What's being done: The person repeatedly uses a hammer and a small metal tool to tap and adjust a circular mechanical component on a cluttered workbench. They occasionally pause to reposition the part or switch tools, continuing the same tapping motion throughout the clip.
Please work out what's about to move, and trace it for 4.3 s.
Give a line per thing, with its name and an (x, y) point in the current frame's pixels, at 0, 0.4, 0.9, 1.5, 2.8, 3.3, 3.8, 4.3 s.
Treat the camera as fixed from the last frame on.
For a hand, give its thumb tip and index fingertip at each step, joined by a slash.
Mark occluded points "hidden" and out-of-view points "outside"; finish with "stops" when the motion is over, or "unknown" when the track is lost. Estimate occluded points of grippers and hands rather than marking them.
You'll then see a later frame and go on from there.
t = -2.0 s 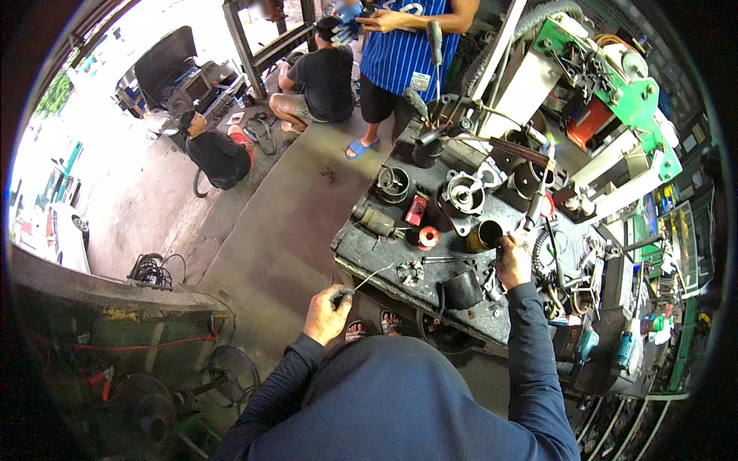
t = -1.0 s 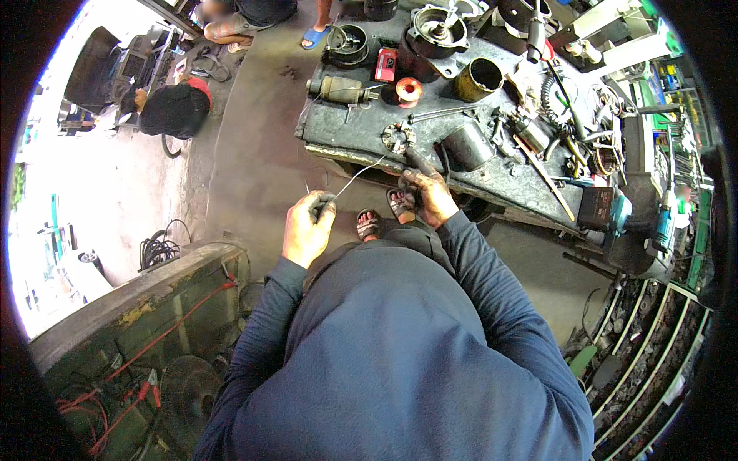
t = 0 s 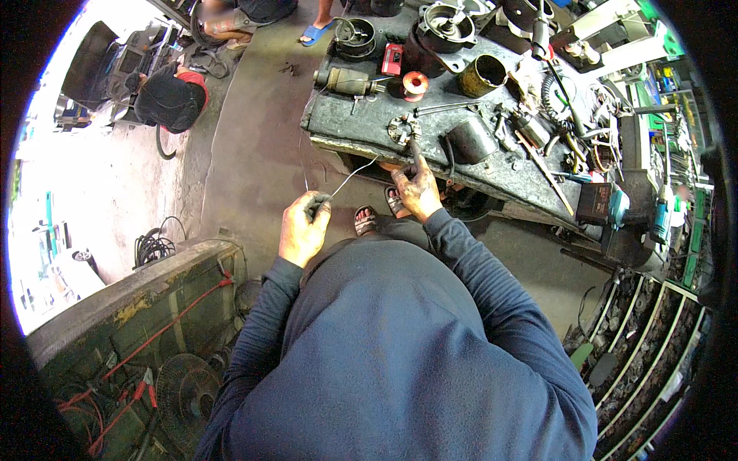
thin silver solder wire: (345, 181) (345, 182) (351, 180) (390, 180) (308, 203) (306, 195) (307, 197) (294, 165)
left hand: (325, 206)/(328, 201) (327, 206)/(330, 202) (335, 203)/(335, 197) (381, 189)/(384, 183) (308, 238)/(307, 238) (306, 224)/(306, 223) (308, 216)/(308, 214) (280, 158)/(282, 162)
right hand: (394, 174)/(413, 143) (401, 188)/(412, 146) (415, 182)/(413, 151) (413, 168)/(409, 162) outside outside outside (600, 156)/(611, 145)

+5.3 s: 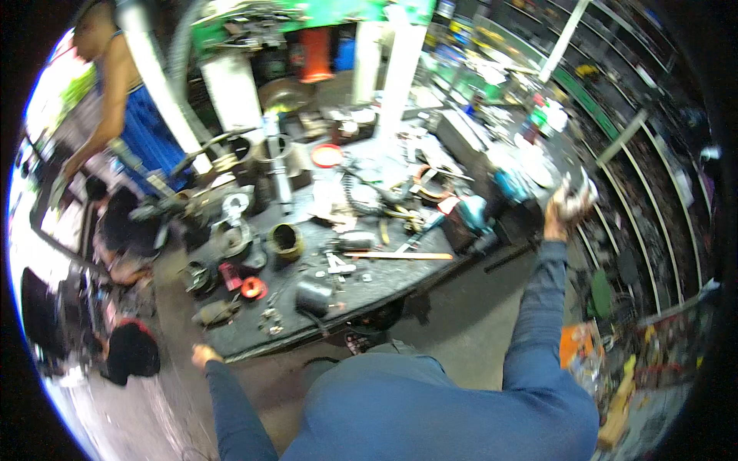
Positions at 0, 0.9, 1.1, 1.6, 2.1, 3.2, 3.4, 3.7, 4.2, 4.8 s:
thin silver solder wire: hidden (194, 336) (197, 337) (198, 337) (199, 336) (210, 334) (211, 336) (210, 338) (207, 341) (199, 329)
left hand: (201, 341)/(206, 342) (205, 344)/(213, 353) (209, 345)/(216, 352) (210, 347)/(215, 355) (209, 345)/(215, 355) (222, 343)/(225, 352) (223, 347)/(225, 357) (221, 345)/(224, 355) (216, 344)/(221, 353) (204, 343)/(212, 354)
right hand: (568, 177)/(582, 170) (551, 216)/(568, 214) (547, 218)/(571, 216) (545, 220)/(570, 218) (527, 240)/(552, 229) (222, 160)/(217, 156) (217, 159)/(216, 158) (214, 161)/(216, 159) (306, 116)/(310, 106) (412, 293)/(414, 285)

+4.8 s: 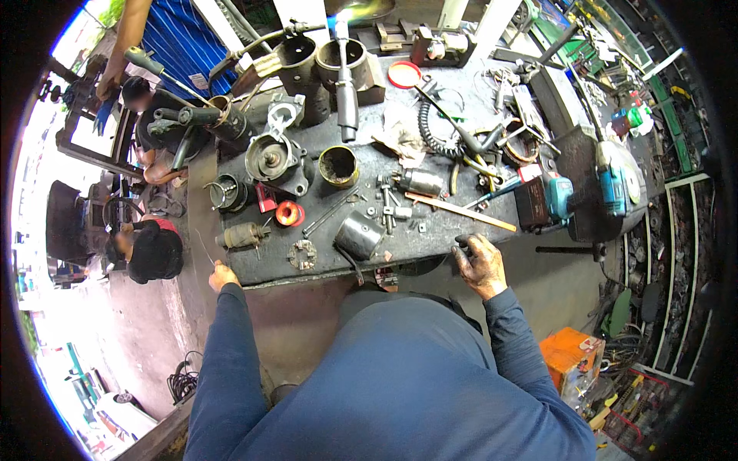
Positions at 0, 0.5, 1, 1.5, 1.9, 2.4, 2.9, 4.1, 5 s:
thin silver solder wire: (205, 248) (204, 249) (191, 269) (338, 302) (271, 313) (310, 303) (276, 300) (284, 296) (289, 295)
left hand: (209, 265)/(216, 275) (211, 254)/(217, 266) (211, 267)/(212, 271) (328, 324)/(330, 317) (308, 309)/(307, 301) (311, 322)/(307, 321) (274, 311)/(272, 310) (281, 314)/(278, 312) (287, 317)/(285, 315)
right hand: (452, 250)/(456, 241) (504, 234)/(487, 237) (510, 256)/(469, 239) (490, 242)/(469, 238) (440, 200)/(439, 195) (410, 191)/(405, 188) (419, 225)/(423, 220) (393, 235)/(396, 229) (392, 239)/(393, 232)

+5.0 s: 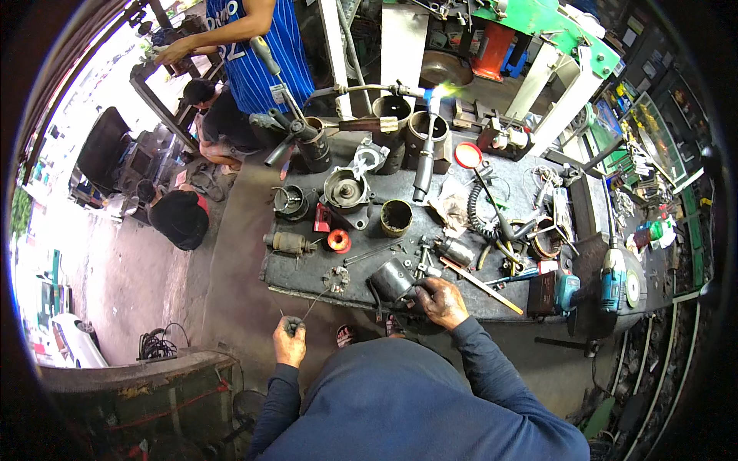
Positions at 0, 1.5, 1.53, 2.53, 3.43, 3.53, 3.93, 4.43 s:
thin silver solder wire: (310, 308) (257, 246) (256, 246) (246, 235) (244, 234) (239, 235) (242, 237) (245, 238)
left hand: (300, 326)/(299, 324) (261, 260)/(256, 264) (261, 260)/(255, 264) (250, 250)/(243, 257) (247, 247)/(242, 256) (246, 250)/(239, 256) (243, 249)/(243, 255) (249, 249)/(244, 257)
right hand: (419, 291)/(422, 287) (528, 300)/(520, 303) (529, 301)/(521, 305) (530, 305)/(514, 317) stops

